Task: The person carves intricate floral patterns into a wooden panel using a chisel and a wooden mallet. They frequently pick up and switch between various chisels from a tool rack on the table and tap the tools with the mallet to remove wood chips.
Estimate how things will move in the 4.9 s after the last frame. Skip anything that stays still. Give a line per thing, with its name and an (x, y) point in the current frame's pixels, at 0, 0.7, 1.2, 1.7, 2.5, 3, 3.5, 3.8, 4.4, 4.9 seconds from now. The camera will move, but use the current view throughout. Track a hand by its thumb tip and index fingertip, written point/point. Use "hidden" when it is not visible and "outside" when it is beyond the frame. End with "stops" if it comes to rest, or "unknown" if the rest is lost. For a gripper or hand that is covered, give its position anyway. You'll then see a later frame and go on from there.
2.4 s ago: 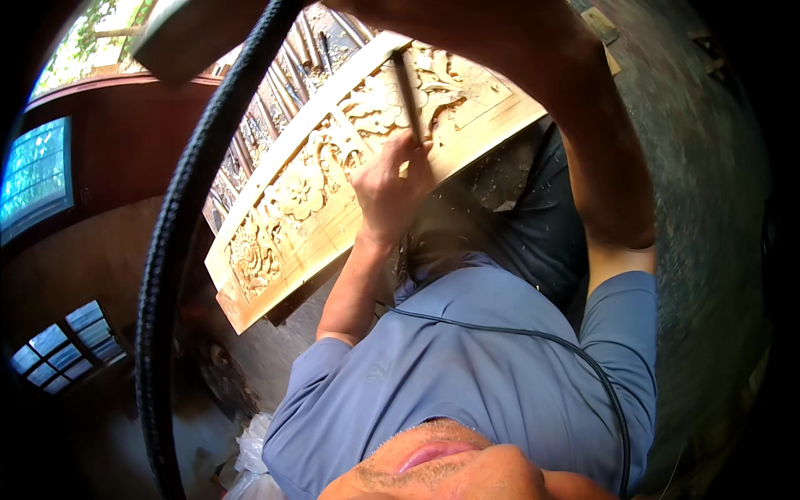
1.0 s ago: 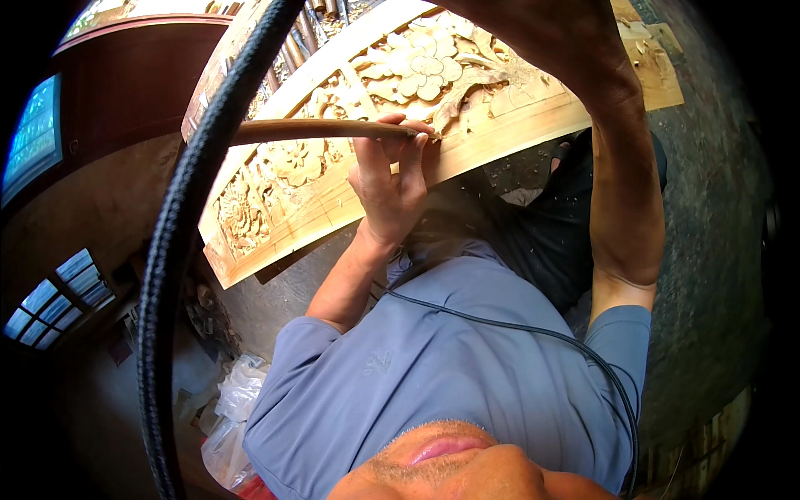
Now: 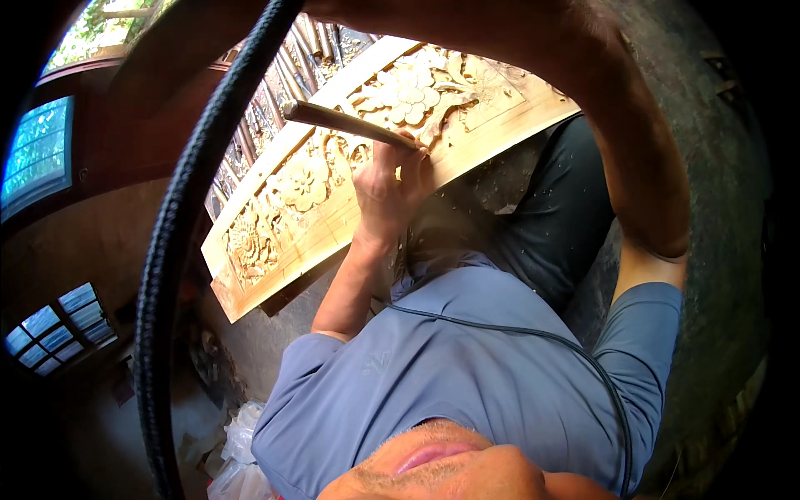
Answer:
chisel with brown wooden handle: (356, 126) (313, 125) (358, 107) (341, 118) (332, 123) (333, 128) (343, 107) (332, 111) (328, 123) (405, 92)
wooden mallet: (181, 44) (530, 21) outside (488, 9) (492, 23) (593, 80) (581, 75) (580, 73) (581, 77) (506, 25)
left hand: (419, 150)/(406, 133) (388, 130)/(365, 109) (394, 137)/(387, 117) (392, 148)/(372, 116) (404, 154)/(403, 141) (409, 154)/(409, 146) (407, 148)/(413, 135) (399, 146)/(404, 130) (399, 150)/(404, 134) (419, 146)/(426, 131)
right hand: outside (482, 0)/outside (479, 13)/outside (478, 32)/outside (459, 27)/(478, 2) (463, 22)/outside (462, 26)/(476, 7) (462, 25)/(478, 9) (469, 30)/(486, 16) (460, 12)/outside

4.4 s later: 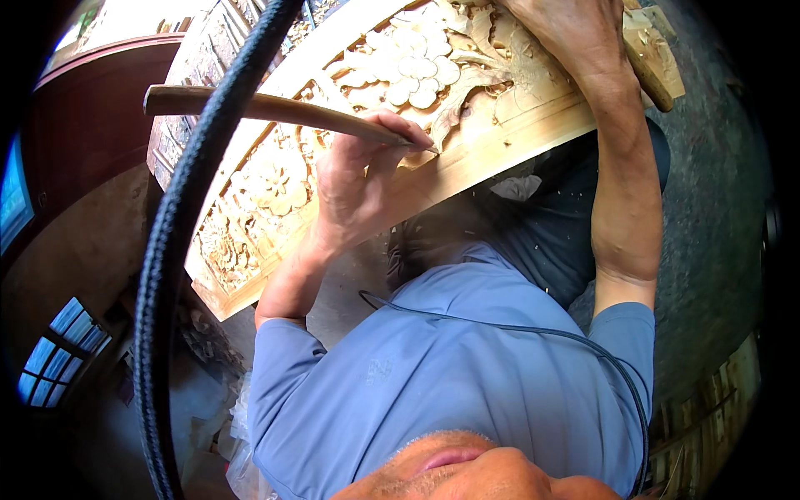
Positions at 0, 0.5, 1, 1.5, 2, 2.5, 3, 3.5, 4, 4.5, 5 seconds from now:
chisel with brown wooden handle: (298, 112) (409, 66) (483, 43) (498, 36) (379, 46) (387, 57) (379, 54) (398, 46) (445, 29) (486, 51) (522, 79)
wooden mallet: (648, 77) outside hidden hidden hidden hidden hidden hidden hidden hidden hidden
left hand: (398, 144)/(406, 125) (427, 142)/(440, 126) (437, 138)/(450, 115) (450, 143)/(451, 115) (406, 123)/(404, 104) (421, 142)/(417, 118) (411, 138)/(401, 107) (422, 141)/(413, 117) (435, 145)/(424, 117) (450, 150)/(436, 114) (444, 155)/(446, 121)

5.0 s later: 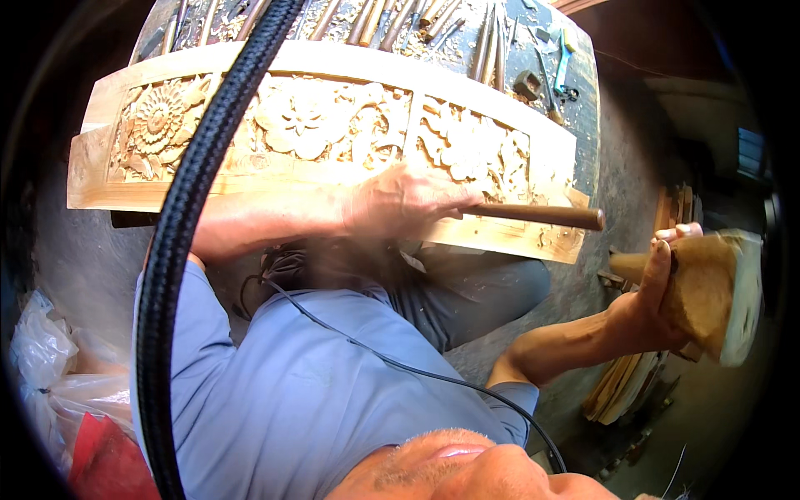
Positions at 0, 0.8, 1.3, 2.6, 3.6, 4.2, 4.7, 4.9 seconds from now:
chisel with brown wooden handle: (531, 214) (421, 110) (425, 115) (449, 133) (546, 194) (523, 123) (517, 129) (520, 136)
wooden mallet: (700, 287) (563, 150) (553, 148) (553, 143) (668, 176) (691, 215) (679, 213) (678, 221)
left hand: (445, 212)/(475, 199) (425, 145)/(435, 128) (427, 163)/(438, 136) (436, 185)/(450, 164) (445, 207)/(490, 186) (448, 184)/(462, 161) (455, 196)/(467, 175) (456, 199)/(469, 176)
right hand: (647, 226)/(689, 211) (550, 160)/(571, 142) (537, 156)/(561, 145) (535, 150)/(562, 141) (644, 206)/(687, 196) (645, 232)/(695, 233) (627, 227)/(672, 233) (629, 230)/(674, 235)

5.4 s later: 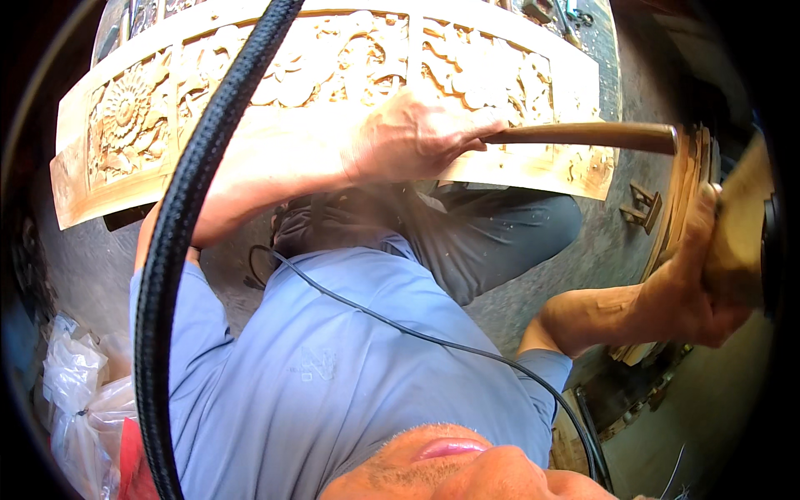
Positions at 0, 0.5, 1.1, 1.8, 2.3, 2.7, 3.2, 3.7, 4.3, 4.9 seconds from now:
chisel with brown wooden handle: (578, 134) (584, 167) (461, 30) (423, 23) (429, 27) (429, 34) (430, 26) outside outside outside
wooden mallet: (742, 231) (714, 214) (627, 119) (576, 91) (576, 92) (573, 95) (574, 95) (569, 100) (561, 97) (560, 94)
left hand: (474, 148)/(493, 127) (478, 152)/(498, 133) (458, 79)/(461, 61) (435, 74)/(444, 50) (439, 94)/(451, 66) (442, 104)/(455, 91) (438, 87)/(430, 66) (438, 85)/(432, 67) outside outside
right hand: (701, 179)/(735, 208) (682, 209)/(734, 231) (608, 127)/(637, 106) (553, 94)/(586, 83) (556, 91)/(586, 83) (555, 90)/(585, 82) (554, 90)/(585, 82) (557, 97)/(586, 86) (547, 102)/(582, 82) (546, 101)/(580, 80)

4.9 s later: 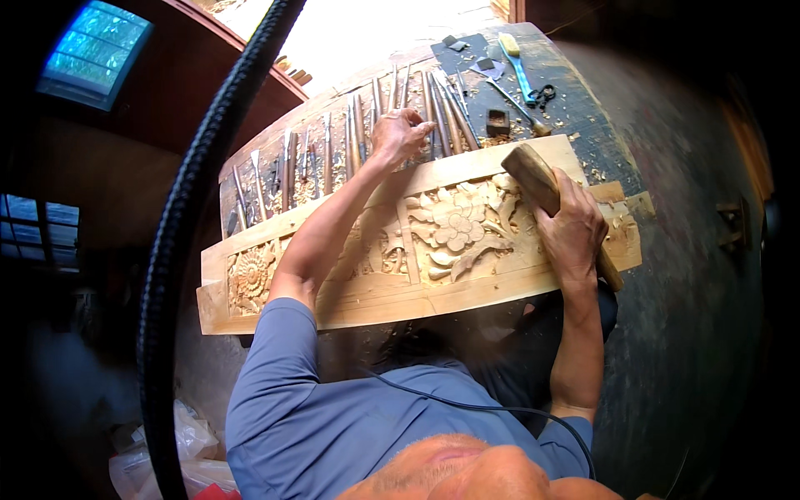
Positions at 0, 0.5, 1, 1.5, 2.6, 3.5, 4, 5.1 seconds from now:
wooden mallet: (548, 194) (548, 194) (551, 193) (551, 191) (554, 191) (531, 247) (441, 267) (481, 238)
narrow chisel with light wooden handle: (392, 90) (392, 90) (392, 90) (385, 89) (366, 228) (372, 223) (382, 229) (464, 223)
left hand: (431, 126)/(421, 125) (356, 129)/(352, 134) (379, 134)/(379, 142) (392, 106)/(395, 113) (403, 235)/(394, 221) (434, 250)/(426, 234) (435, 252)/(433, 239) (448, 253)/(448, 243)
right hand: (541, 207)/(556, 169) (545, 206)/(558, 169) (545, 202)/(558, 168) (546, 205)/(560, 170) (547, 199)/(564, 169) (498, 245)/(530, 204) (460, 259)/(459, 229) (531, 214)/(503, 177)

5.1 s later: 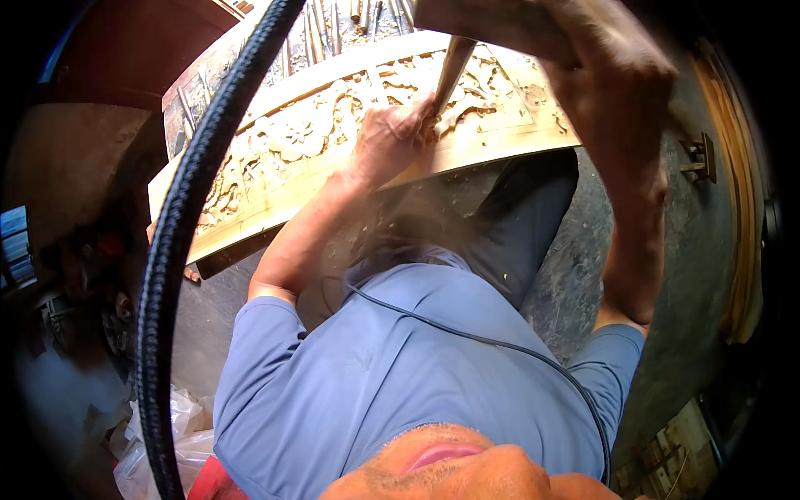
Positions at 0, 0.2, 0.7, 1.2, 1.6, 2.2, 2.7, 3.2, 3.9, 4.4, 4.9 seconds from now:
wooden mallet: (506, 25) (502, 32) (494, 55) (485, 29) outside (560, 77) (543, 97) (546, 95) (549, 96) (547, 96) (546, 103)
narrow chisel with light wooden handle: (450, 75) (371, 92) (351, 77) (388, 69) (450, 59) (316, 80) (337, 94) (316, 145) (320, 135) (329, 159) (362, 152)
left hand: (426, 119)/(427, 108) (424, 122)/(424, 109) (418, 120)/(415, 107) (425, 115)/(428, 104) (426, 121)/(434, 101) (390, 113)/(384, 103) (405, 138)/(390, 120) (412, 150)/(397, 136) (417, 146)/(399, 132) (426, 147)/(416, 137) (431, 147)/(426, 138)
right hand: (547, 15)/outside (534, 30)/outside (520, 35)/outside (512, 9)/outside unknown

